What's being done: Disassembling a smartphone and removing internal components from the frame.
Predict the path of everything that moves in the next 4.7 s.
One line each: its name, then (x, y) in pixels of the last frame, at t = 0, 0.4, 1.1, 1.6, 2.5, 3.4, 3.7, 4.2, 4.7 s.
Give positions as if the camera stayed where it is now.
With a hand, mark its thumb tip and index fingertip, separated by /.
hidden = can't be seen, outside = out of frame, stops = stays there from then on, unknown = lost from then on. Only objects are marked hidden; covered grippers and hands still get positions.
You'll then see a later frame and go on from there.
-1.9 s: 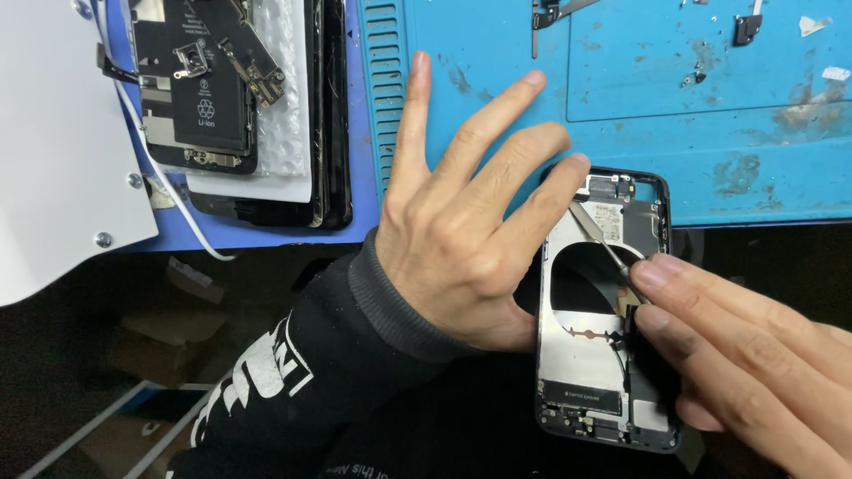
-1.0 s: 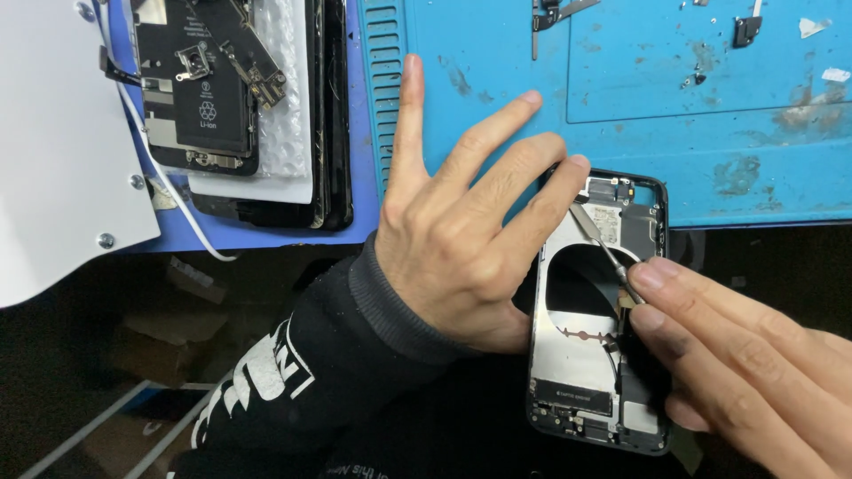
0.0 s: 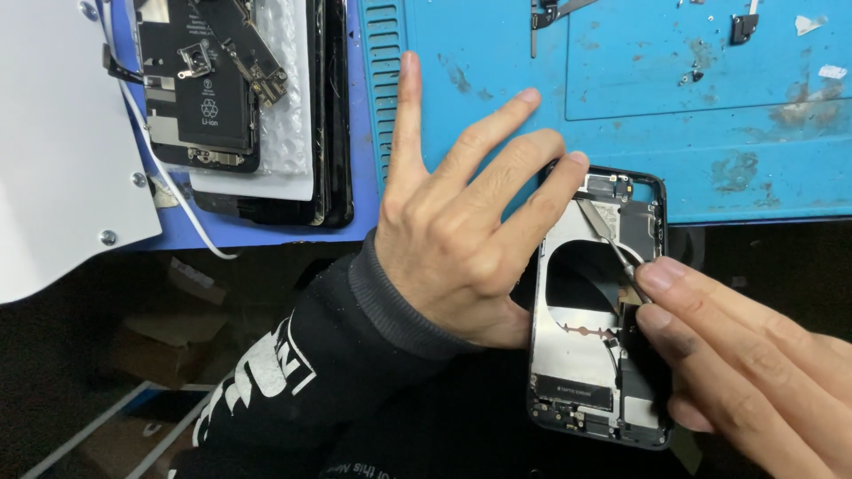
black smartphone frame: (599, 306) (597, 304) (592, 284) (595, 282) (593, 285) (592, 288) stops
metal pry spatula: (632, 274) (630, 276) (608, 284) (620, 287) (624, 287) (625, 284) (630, 286) (630, 287) (621, 283)
left hand: (581, 276)/(571, 162) (575, 271)/(575, 163) (604, 271)/(578, 156) (592, 265)/(579, 153) (593, 270)/(580, 154) (579, 253)/(581, 156) (574, 245)/(580, 154) (573, 249)/(582, 153) (555, 233)/(579, 159)
right hand: (683, 351)/(670, 296) (676, 350)/(666, 298) (630, 360)/(629, 307) (629, 379)/(639, 315) (625, 366)/(637, 305) (628, 357)/(638, 295) (636, 366)/(643, 302) (640, 369)/(643, 303) (629, 358)/(637, 296)

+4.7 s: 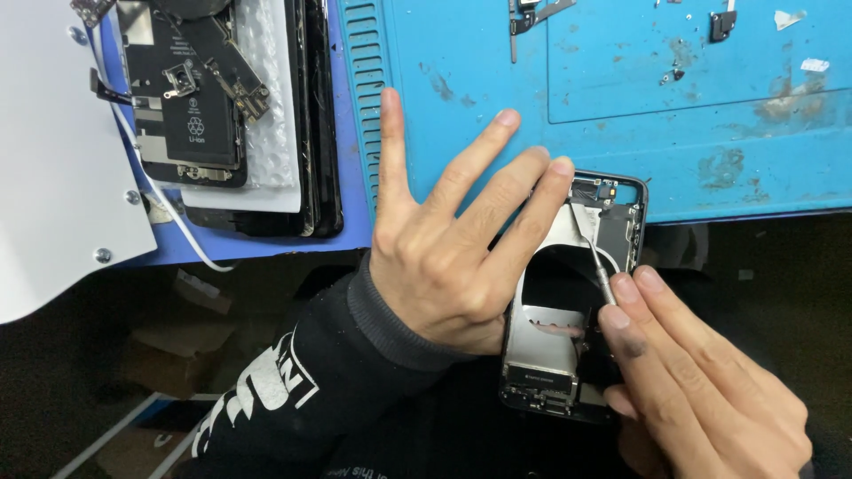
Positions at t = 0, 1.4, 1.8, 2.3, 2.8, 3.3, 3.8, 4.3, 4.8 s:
black smartphone frame: (574, 297) (606, 303) (599, 305) (582, 287) stops
metal pry spatula: (607, 285) (727, 306) (719, 314) (739, 250) (597, 338) (596, 316) (589, 313) stops
left hand: (536, 238)/(556, 163) (600, 244)/(520, 175) (592, 245)/(484, 227) (584, 241)/(521, 187) (562, 233)/(508, 176) (567, 234)/(503, 175) (560, 236)/(503, 178) (561, 241)/(506, 178) (561, 244)/(506, 179)
right hand: (618, 359)/(622, 298) (712, 406)/(677, 338) (693, 401)/(689, 358) (711, 328)/(720, 288) (626, 432)/(626, 396) (601, 411)/(605, 368) (597, 408)/(610, 359) (597, 394)/(610, 349) (599, 392)/(611, 345)

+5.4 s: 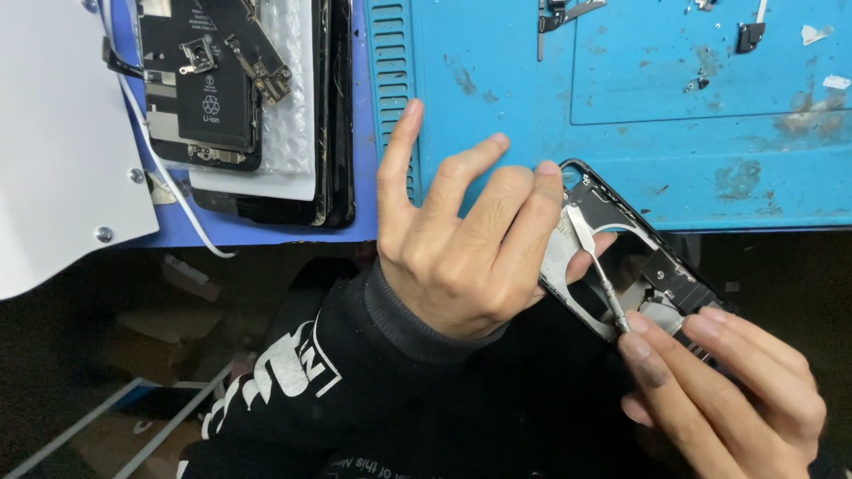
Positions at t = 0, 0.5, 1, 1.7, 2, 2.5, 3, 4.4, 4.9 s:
metal pry spatula: (614, 301) (620, 303) (617, 299) (619, 303) (617, 302) (608, 299) (615, 299) (615, 314) (707, 192)
right hand: (618, 378)/(630, 334) (623, 380)/(637, 334) (618, 372)/(634, 326) (622, 378)/(634, 332) (617, 378)/(631, 332) (611, 359)/(622, 323) (614, 368)/(630, 325) (629, 391)/(642, 350) unknown

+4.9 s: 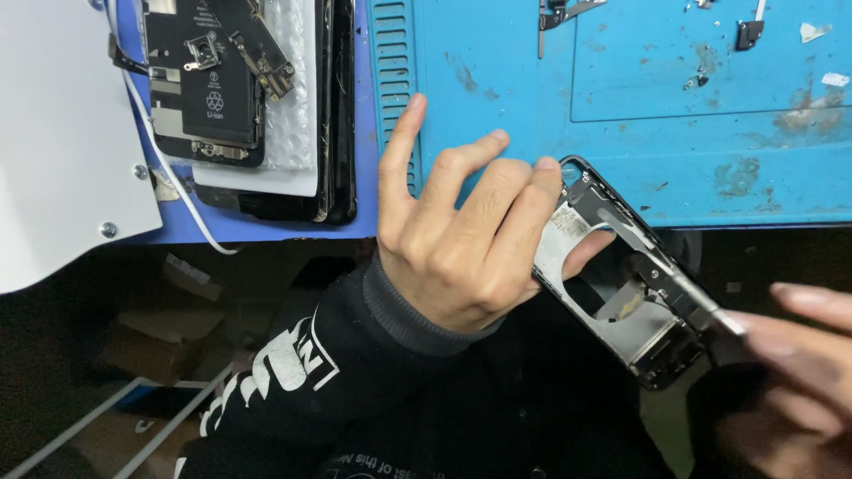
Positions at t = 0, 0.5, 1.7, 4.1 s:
black smartphone frame: (611, 271) (578, 274) (576, 278) (588, 268)
metal pry spatula: (703, 192) (777, 96) (637, 289) (707, 294)
left hand: (603, 230)/(540, 163) (579, 242)/(559, 149) (593, 241)/(552, 156) (595, 229)/(550, 150)

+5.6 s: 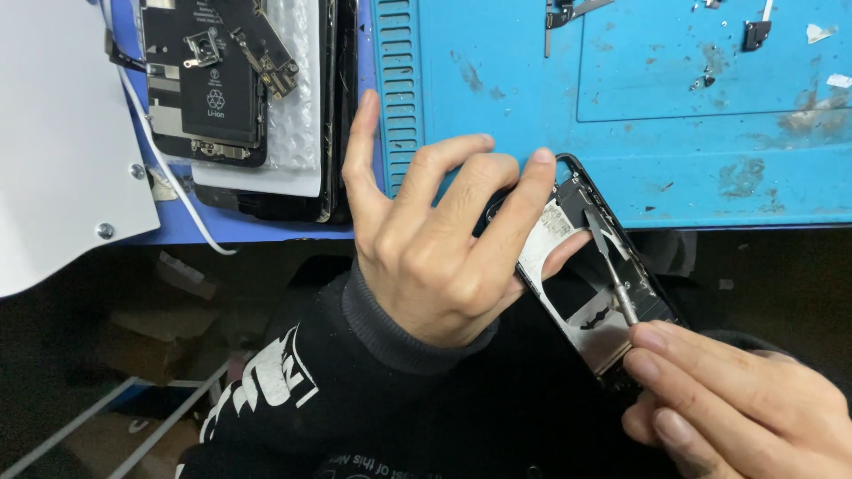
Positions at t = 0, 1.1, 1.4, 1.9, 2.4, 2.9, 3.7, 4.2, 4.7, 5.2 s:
metal pry spatula: (624, 299) (616, 286) (616, 291) (616, 291) (613, 292) (618, 290) (637, 295) (631, 294) (652, 290) (674, 280)
left hand: (585, 229)/(540, 157) (585, 227)/(538, 163) (575, 230)/(539, 159) (572, 231)/(536, 161) (573, 230)/(533, 157) (581, 227)/(531, 162) (567, 229)/(533, 163) (582, 230)/(532, 160) (583, 230)/(533, 161) (576, 233)/(534, 161)
right hand: (660, 370)/(683, 365) (635, 380)/(654, 379) (637, 387)/(641, 368) (637, 384)/(640, 365) (628, 385)/(632, 368) (630, 384)/(640, 380) (675, 403)/(673, 376) (658, 398)/(670, 387) (718, 394)/(687, 337) (784, 387)/(747, 336)

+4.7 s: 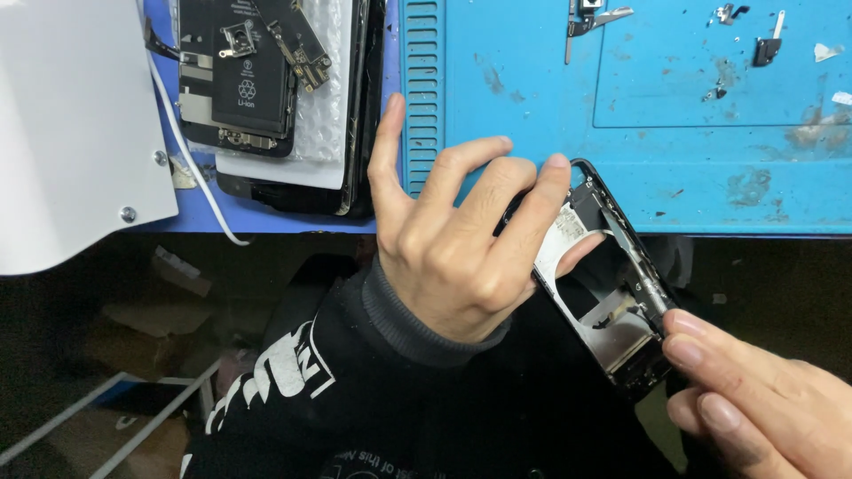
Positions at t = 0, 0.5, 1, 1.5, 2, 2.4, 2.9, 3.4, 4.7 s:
metal pry spatula: (655, 295) (673, 289) (663, 287) (673, 288) (671, 287) (655, 291) (664, 289) (673, 286) (678, 282)
right hand: (717, 397)/(688, 342) (779, 396)/(743, 345) (763, 382)/(714, 321) (765, 392)/(719, 334) (770, 386)/(730, 332) (731, 394)/(696, 337) (757, 393)/(722, 339) (773, 389)/(727, 330) (797, 342)/(777, 281)

